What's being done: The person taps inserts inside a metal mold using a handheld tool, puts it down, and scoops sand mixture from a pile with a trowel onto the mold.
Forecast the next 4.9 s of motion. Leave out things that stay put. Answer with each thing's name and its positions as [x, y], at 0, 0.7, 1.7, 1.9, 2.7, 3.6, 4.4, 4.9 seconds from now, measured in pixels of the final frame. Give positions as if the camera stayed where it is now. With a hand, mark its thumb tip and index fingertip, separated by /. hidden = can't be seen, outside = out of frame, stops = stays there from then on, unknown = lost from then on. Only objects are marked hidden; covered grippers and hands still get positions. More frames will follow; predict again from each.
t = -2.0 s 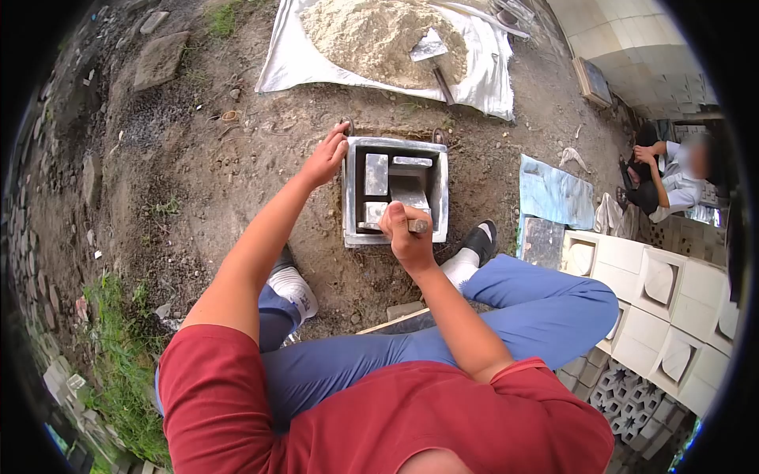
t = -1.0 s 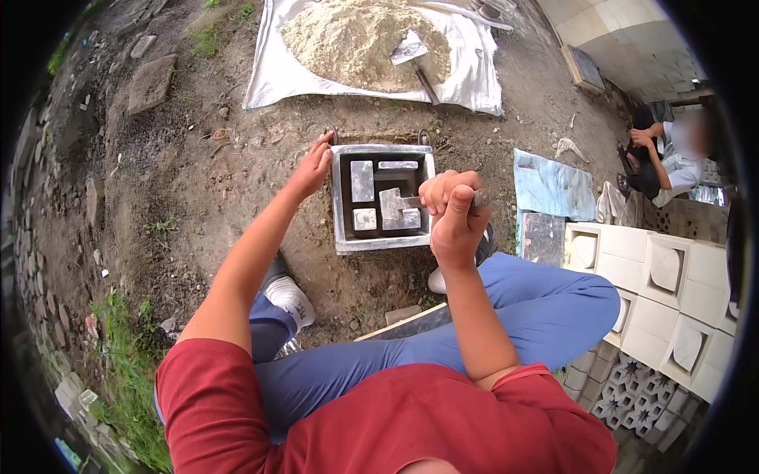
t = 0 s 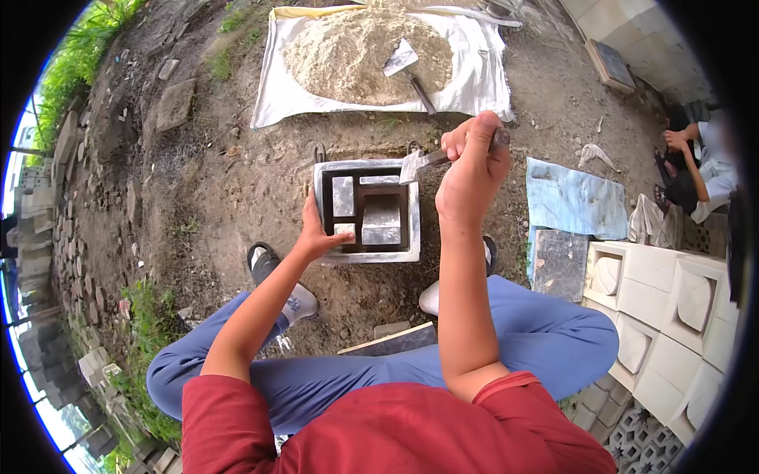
metal tamper with flat rectangular head: [434, 158] [404, 115] [369, 119] stops
square-bladed trowel with dark handle: [406, 69] [406, 69] [405, 65] [406, 68] [424, 55] [404, 86] stops
left hand: [352, 238]/[308, 188] [325, 138]/[322, 131] [322, 133]/[316, 137] [320, 133]/[316, 142] [319, 133]/[314, 143] [326, 132]/[313, 143] stops
right hand: [490, 115]/[468, 147] [482, 119]/[464, 119] [415, 100]/[425, 89] [418, 100]/[425, 85] [421, 77]/[425, 78] [405, 86]/[409, 80] [413, 92]/[416, 86] [411, 95]/[414, 88]

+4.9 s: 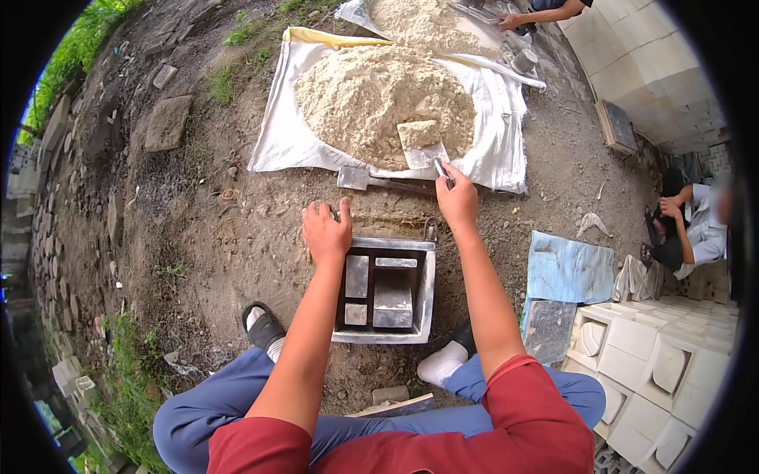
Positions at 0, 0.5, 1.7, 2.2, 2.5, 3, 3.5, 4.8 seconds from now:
square-bladed trowel with dark handle: [432, 159] [452, 177] [410, 337] [403, 341] [412, 339] [422, 347] [422, 352] [415, 353]
left hand: [345, 202]/[326, 208] [338, 199]/[329, 201] [328, 198]/[329, 212] [332, 200]/[332, 211] [334, 203]/[331, 208] [336, 248]/[324, 227] [323, 270]/[315, 255] [322, 270]/[324, 260]
right hand: [442, 175]/[445, 165] [470, 209]/[473, 193] [427, 373]/[432, 356] [419, 374]/[425, 357] [432, 372]/[435, 355] [450, 379]/[450, 360] [454, 378]/[451, 360] [448, 376]/[442, 359]

